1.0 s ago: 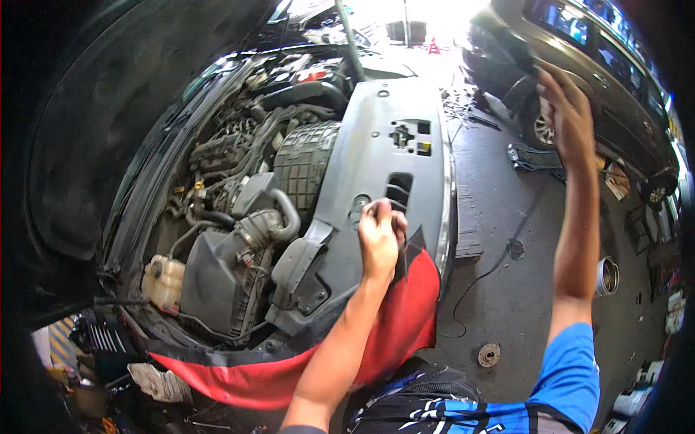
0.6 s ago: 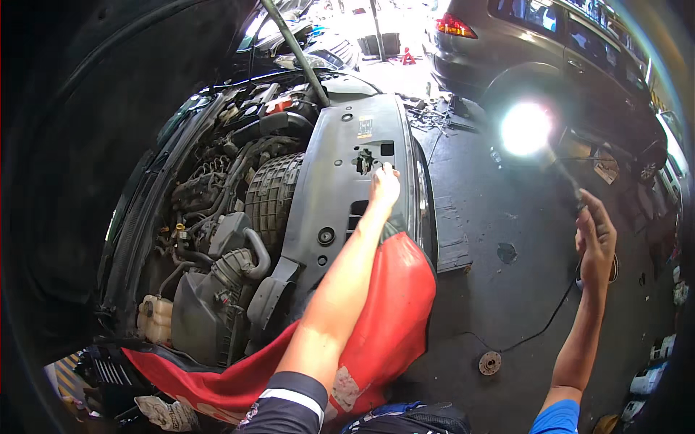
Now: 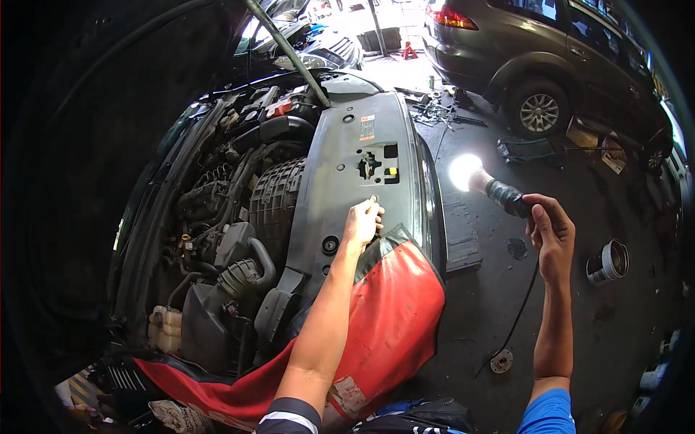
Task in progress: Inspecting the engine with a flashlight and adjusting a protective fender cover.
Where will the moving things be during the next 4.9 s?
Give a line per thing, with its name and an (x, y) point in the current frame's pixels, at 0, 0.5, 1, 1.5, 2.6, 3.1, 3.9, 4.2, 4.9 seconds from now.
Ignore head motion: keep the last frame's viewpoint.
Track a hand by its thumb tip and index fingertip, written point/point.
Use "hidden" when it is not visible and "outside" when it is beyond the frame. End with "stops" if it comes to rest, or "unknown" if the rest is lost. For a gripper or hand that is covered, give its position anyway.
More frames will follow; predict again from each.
corded work light bulb with black handle: (486, 186) (481, 196) (495, 206) (487, 206) (351, 214) (189, 265) (209, 265) (206, 268) (147, 386)
red Motul fender cover: (358, 342) (361, 332) (354, 329) (346, 326) (307, 368) (301, 378) (271, 394) stops
left hand: (376, 202)/(383, 206) (362, 169)/(360, 170) (354, 188)/(357, 181) (352, 198)/(353, 195) (266, 332)/(259, 325) (232, 387)/(233, 387) outside outside outside
right hand: (538, 205)/(528, 198) (525, 211)/(514, 206) (531, 222)/(520, 218) (522, 223)/(513, 217) (440, 223)/(425, 213) (226, 279)/(215, 271) (227, 265)/(219, 263) (222, 269)/(215, 252) outside

